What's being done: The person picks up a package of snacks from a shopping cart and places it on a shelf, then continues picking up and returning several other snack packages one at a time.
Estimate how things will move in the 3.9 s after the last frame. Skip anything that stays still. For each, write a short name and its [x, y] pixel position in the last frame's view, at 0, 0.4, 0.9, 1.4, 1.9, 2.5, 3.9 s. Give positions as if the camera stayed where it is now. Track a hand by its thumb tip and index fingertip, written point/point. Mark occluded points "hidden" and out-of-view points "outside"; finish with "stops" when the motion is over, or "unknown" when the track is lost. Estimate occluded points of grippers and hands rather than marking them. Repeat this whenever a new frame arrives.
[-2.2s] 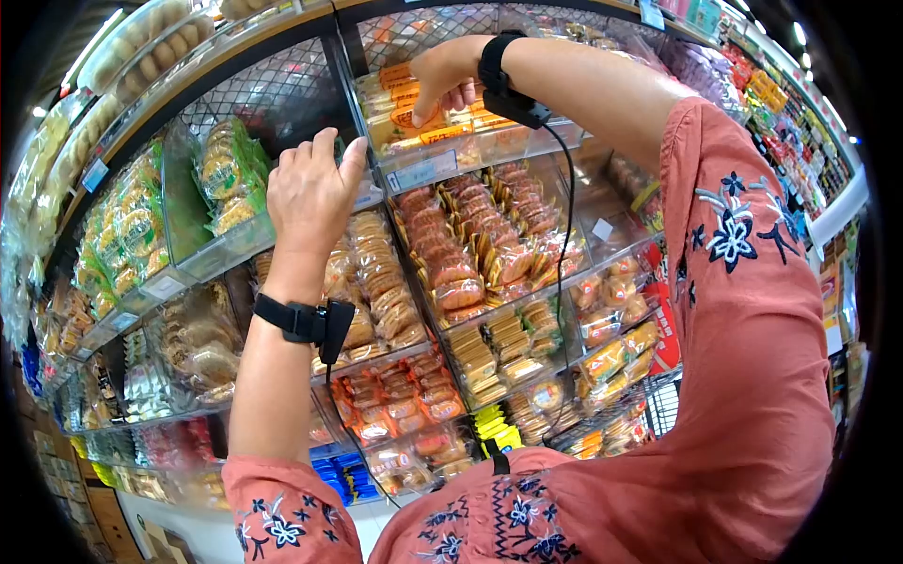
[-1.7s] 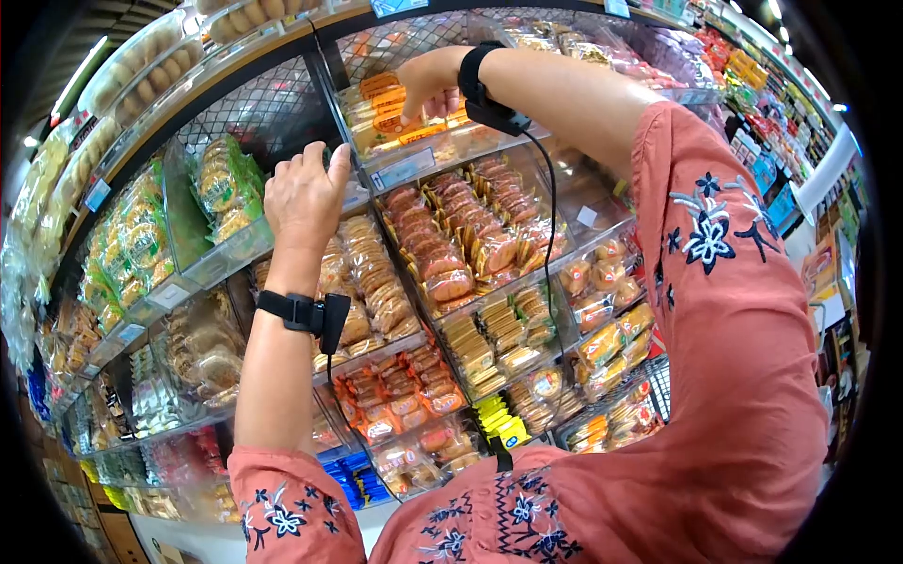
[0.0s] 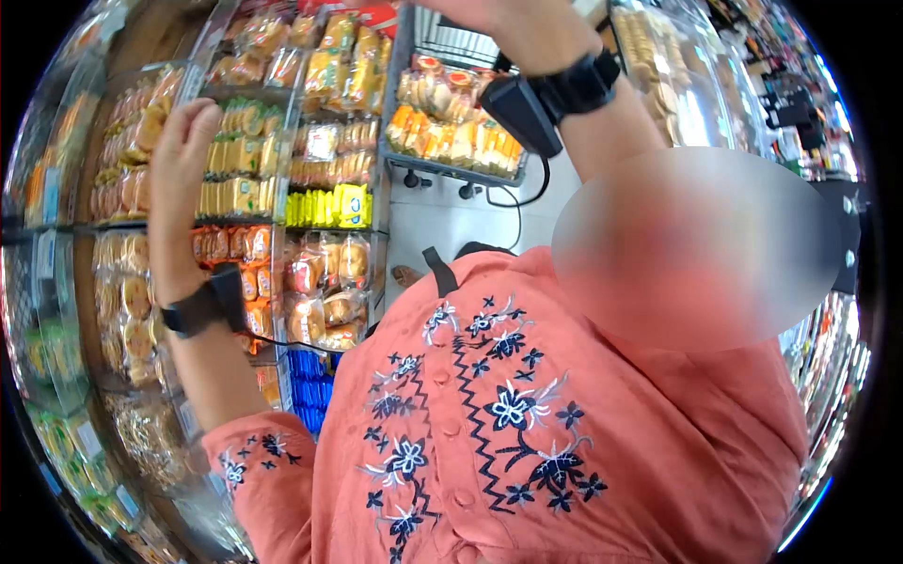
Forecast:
stack of orange snack packets: [435, 141] [435, 141] [435, 141] [441, 143] [466, 127] [511, 136] [506, 127]
orange snack packet: hidden hidden hidden hidden hidden [461, 130] [507, 116]
left hand: [213, 111]/[212, 105] [428, 143]/[417, 145] [472, 148]/[456, 146] [470, 149]/[453, 141] [468, 117]/[475, 124] [475, 130]/[461, 131] [491, 120]/[496, 102]
right hand: outside [554, 104]/[544, 109] [588, 158]/[579, 162] [568, 167]/[560, 172] [537, 138]/[526, 143] [542, 124]/[534, 125] [543, 109]/[534, 112]

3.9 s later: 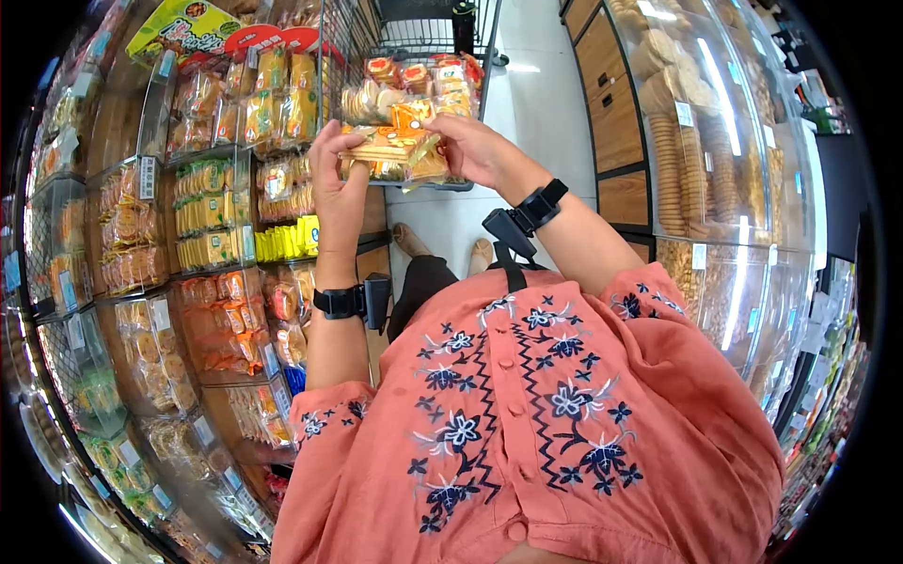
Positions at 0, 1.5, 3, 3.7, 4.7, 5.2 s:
stack of orange snack packets: [419, 138] [421, 125] [454, 147] [445, 137] stops
left hand: [358, 158]/[356, 137] [416, 144]/[407, 144] [372, 138]/[375, 132] [386, 142]/[389, 129] [344, 151]/[334, 149] [349, 135]/[339, 140]
right hand: [424, 120]/[418, 125] [429, 109]/[430, 112] [462, 128]/[457, 127] [449, 131]/[446, 120] [447, 118]/[447, 122] [456, 111]/[454, 115]

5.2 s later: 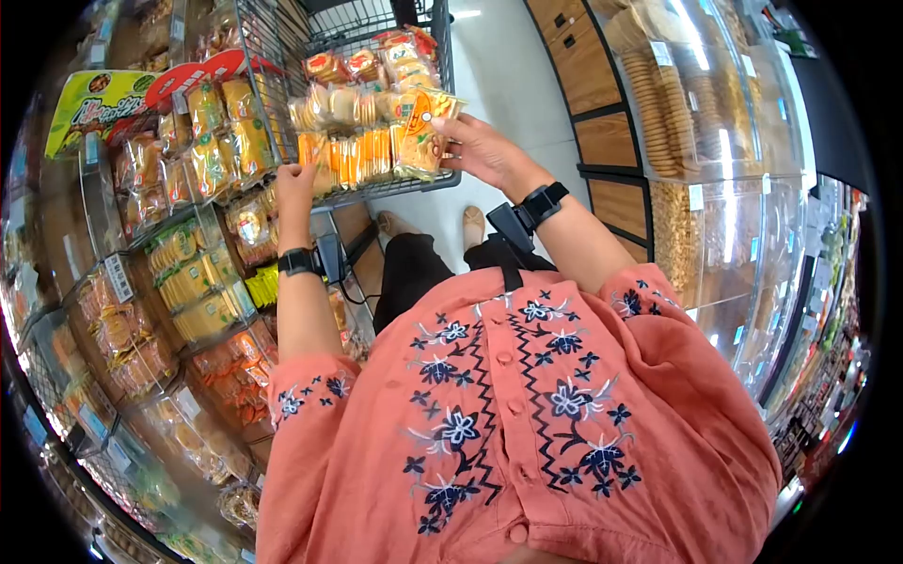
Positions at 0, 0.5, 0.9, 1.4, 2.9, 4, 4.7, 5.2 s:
stack of orange snack packets: [419, 134] [423, 139] [431, 143] [420, 145] [384, 177] [133, 438] [72, 499] [33, 380]
orange snack packet: [316, 161] [376, 142] [418, 147] hidden hidden hidden hidden hidden
left hand: [313, 162]/[302, 167] [354, 153]/[355, 140] [396, 154]/[394, 144] [346, 141]/[340, 139] [369, 179]/[358, 153] [147, 461]/[107, 416] unknown
right hand: [436, 121]/[430, 119] [434, 126]/[419, 122] [448, 122]/[430, 120] [431, 132]/[423, 126] [401, 144]/[386, 138] [119, 444]/[112, 407] [43, 404]/[34, 383] [37, 367]/[35, 367]

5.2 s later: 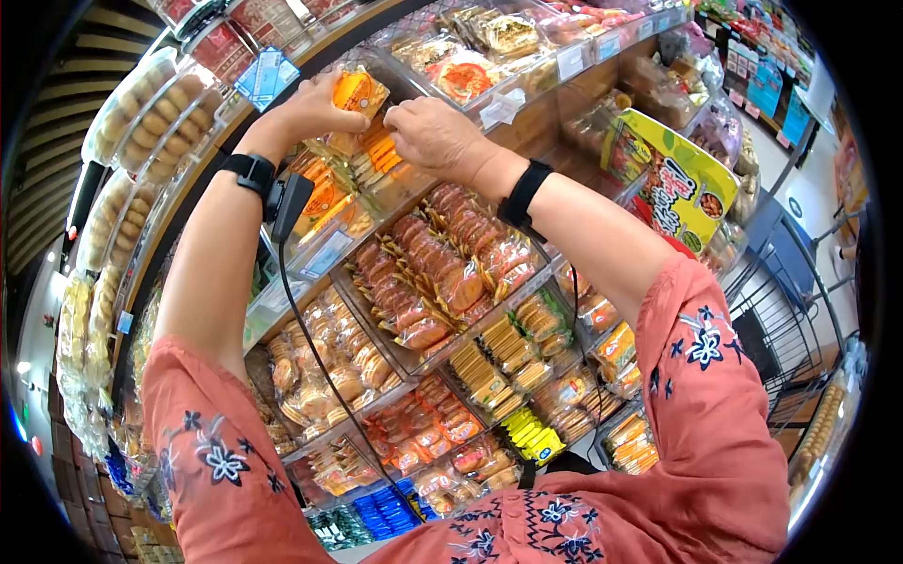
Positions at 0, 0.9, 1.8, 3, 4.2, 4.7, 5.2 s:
stack of orange snack packets: [356, 102] [366, 126] [372, 126] [351, 134] stops
left hand: [363, 125]/[339, 72] [363, 157]/[347, 125] [366, 144]/[371, 93] [325, 242]/[304, 202] [322, 243]/[300, 211] stops
right hand: [396, 133]/[395, 126] [397, 137]/[399, 130] [398, 138]/[402, 136] [380, 138]/[360, 112] [379, 119]/[379, 94] [387, 119]/[392, 112] [389, 120]/[394, 115]

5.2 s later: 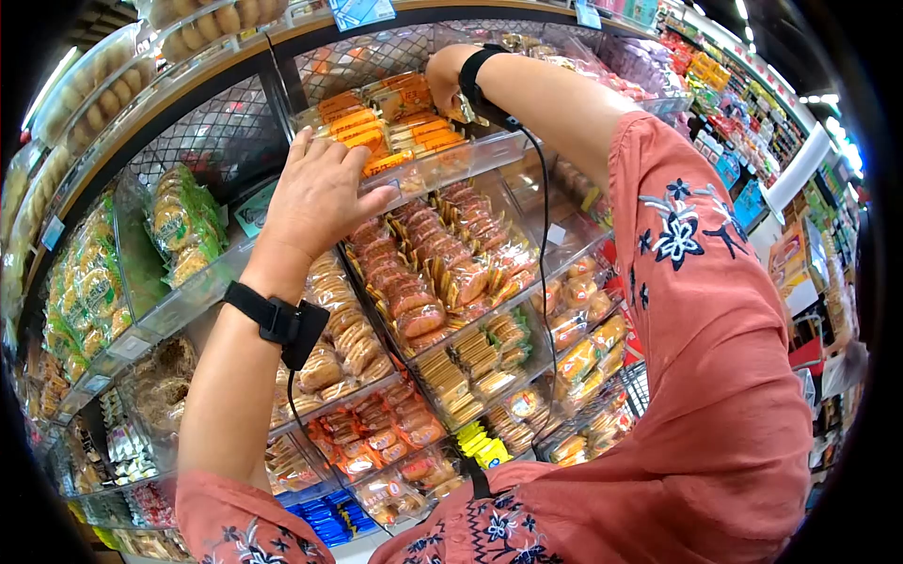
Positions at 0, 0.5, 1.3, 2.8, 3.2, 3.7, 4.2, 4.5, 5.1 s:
left hand: [385, 187]/[361, 152] [387, 188]/[361, 154] [389, 187]/[359, 157] [387, 188]/[356, 168] stops
right hand: [457, 100]/[460, 98] [449, 110]/[453, 100] [458, 110]/[459, 102] [481, 119]/[466, 108] [480, 129]/[472, 112] [488, 131]/[468, 124] [489, 130]/[475, 121] [485, 136]/[478, 139] [472, 135]/[471, 142]

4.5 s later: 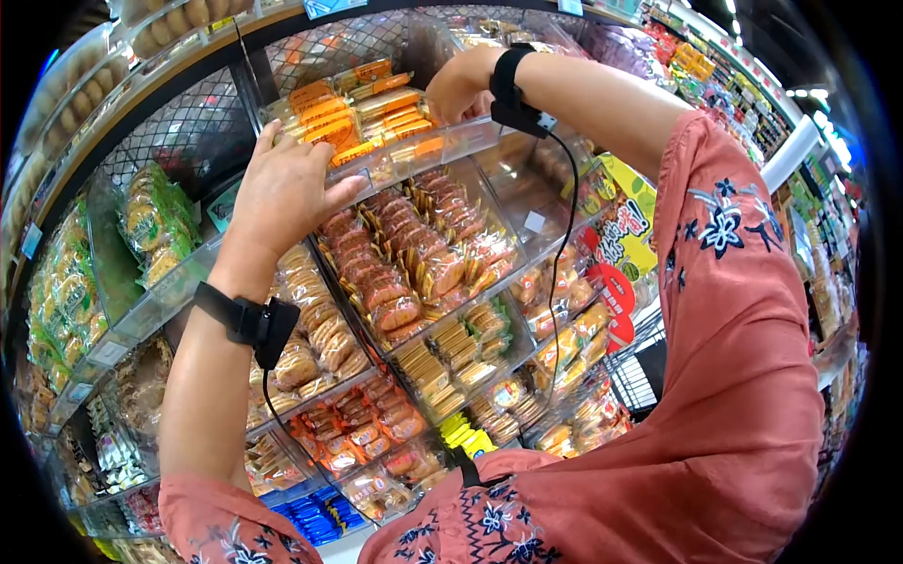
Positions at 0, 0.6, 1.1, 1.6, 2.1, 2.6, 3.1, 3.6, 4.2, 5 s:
right hand: [459, 122]/[453, 126] [446, 122]/[446, 129] [410, 99]/[407, 74] [408, 85]/[403, 74] [393, 86]/[396, 77] [389, 85]/[394, 68] [389, 89]/[397, 74] [404, 81]/[413, 77] [403, 67]/[409, 71] [412, 87]/[425, 89]

